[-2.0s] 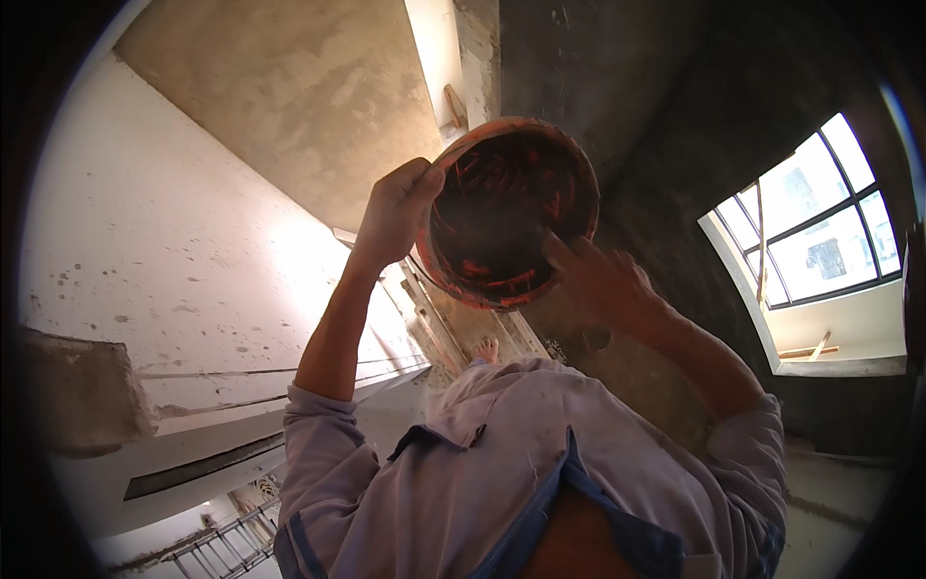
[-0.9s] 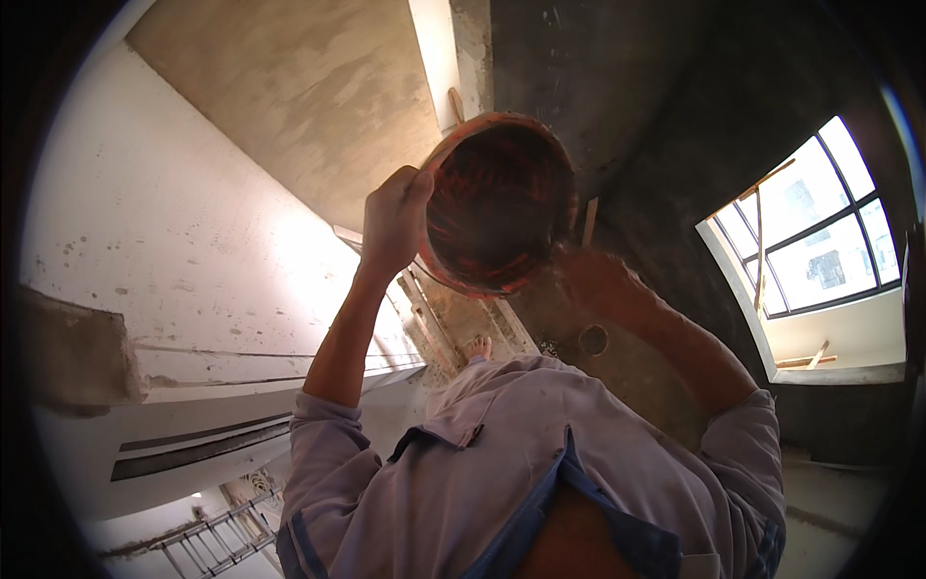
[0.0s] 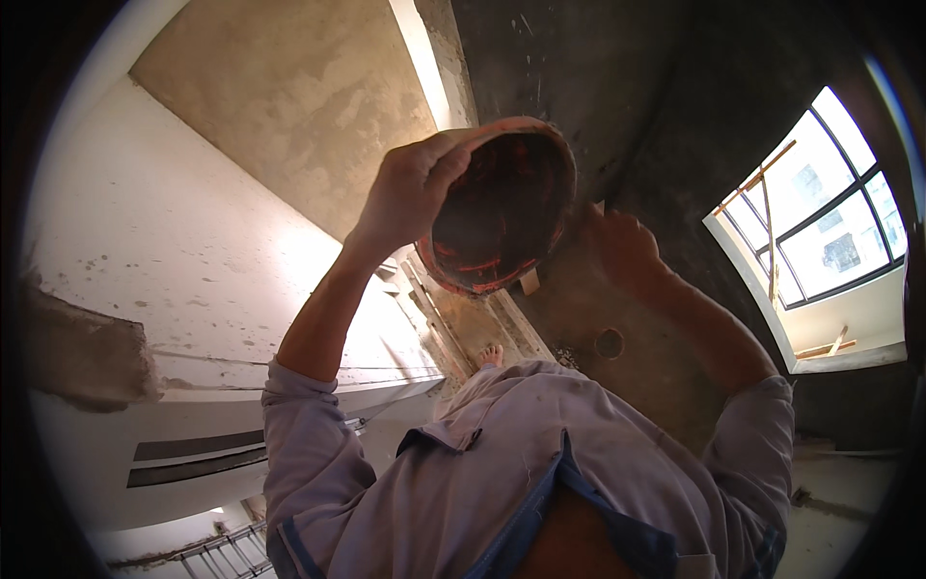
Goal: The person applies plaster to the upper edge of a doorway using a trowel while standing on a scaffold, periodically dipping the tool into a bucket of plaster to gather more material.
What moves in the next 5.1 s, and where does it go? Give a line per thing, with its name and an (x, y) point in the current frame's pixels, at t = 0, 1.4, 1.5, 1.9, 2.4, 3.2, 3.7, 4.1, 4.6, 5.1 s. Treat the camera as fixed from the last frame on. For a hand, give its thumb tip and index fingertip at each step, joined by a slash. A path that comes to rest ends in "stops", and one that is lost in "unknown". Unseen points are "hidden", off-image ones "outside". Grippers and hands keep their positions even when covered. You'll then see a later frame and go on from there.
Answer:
red plastic plaster bucket: (495, 206) (504, 332) (526, 321) (581, 271) hidden hidden (585, 299) stops
pointed trowel with wooden handle: (570, 214) (582, 321) (598, 326) (648, 339) (538, 180) hidden hidden hidden hidden hidden
left hand: (463, 151)/(460, 165) (488, 297)/(502, 302) (516, 283)/(529, 284) (529, 237)/(527, 220) unknown
right hand: (598, 245)/(580, 218) (600, 368)/(600, 341) (612, 378)/(618, 348) (648, 384)/(663, 366) (597, 271)/(595, 234) unknown

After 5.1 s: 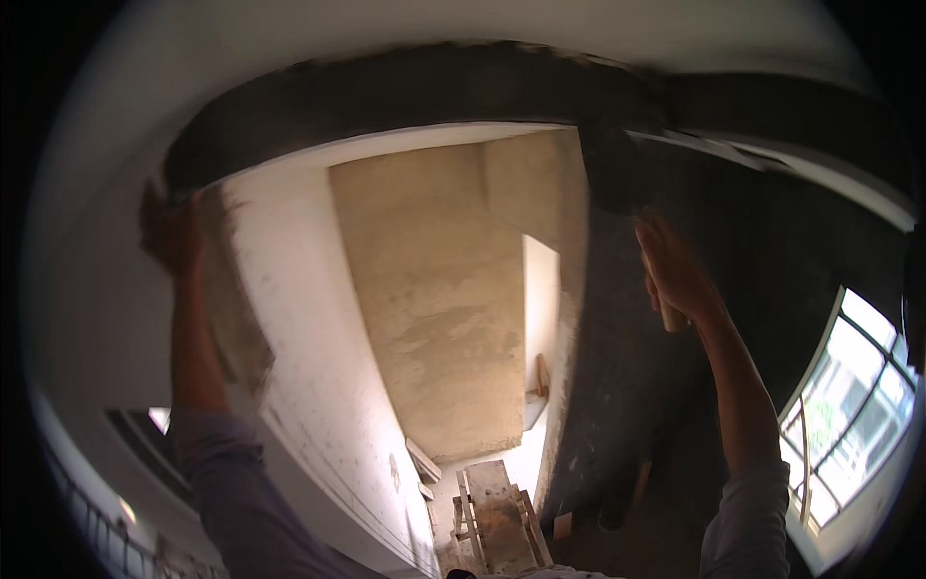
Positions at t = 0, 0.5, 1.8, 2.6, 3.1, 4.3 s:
pointed trowel with wooden handle: (627, 191) (348, 134) (614, 132) (655, 156) (661, 152) (556, 149)
left hand: (192, 190)/(150, 180) (188, 190)/(142, 184) (166, 203)/(134, 192) (159, 203)/(135, 189) (166, 200)/(145, 184) (166, 213)/(144, 198)
right hand: (638, 226)/(632, 247) (373, 154)/(376, 159) (623, 147)/(611, 166) (667, 172)/(659, 185) (673, 172)/(666, 190) (564, 172)/(554, 190)

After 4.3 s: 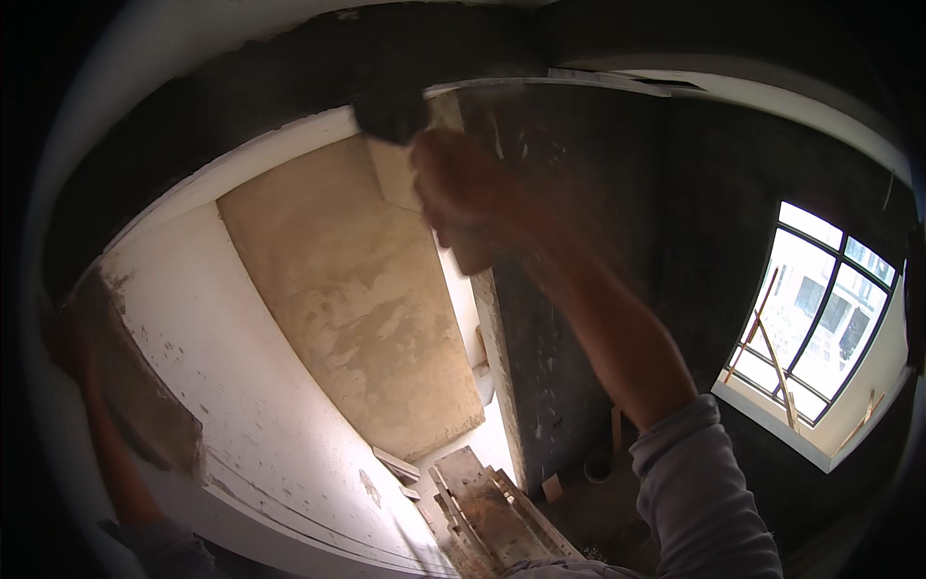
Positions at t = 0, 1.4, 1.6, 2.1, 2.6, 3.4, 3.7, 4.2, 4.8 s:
pointed trowel with wooden handle: (402, 123) (405, 86) (492, 94) (562, 122) (518, 128) (537, 107) (540, 118) (477, 112) (420, 108)
right hand: (416, 149)/(411, 173) (435, 85)/(448, 107) (522, 111)/(531, 131) (537, 157)/(556, 150) (505, 175)/(523, 159) (550, 127)/(545, 142) (559, 140)/(544, 162) (500, 122)/(478, 146) (438, 122)/(414, 150)

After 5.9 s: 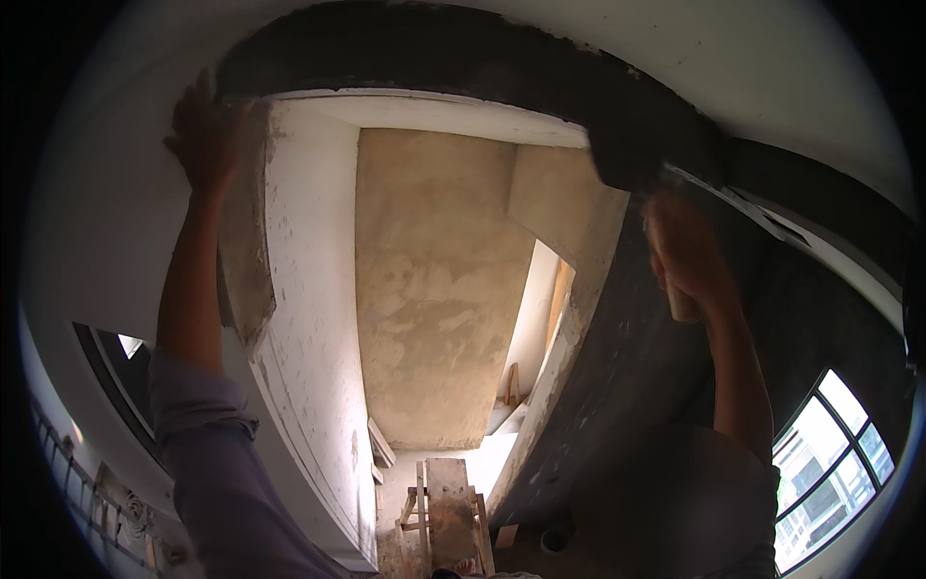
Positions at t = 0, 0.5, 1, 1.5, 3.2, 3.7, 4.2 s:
pointed trowel with wooden handle: (637, 174) (611, 145) (617, 147) (375, 119) (694, 231) (517, 345) outside
right hand: (646, 198)/(641, 211) (630, 166)/(628, 170) (629, 173)/(629, 183) (407, 148)/(413, 160) (702, 248)/(686, 261) (530, 399)/(515, 393) outside

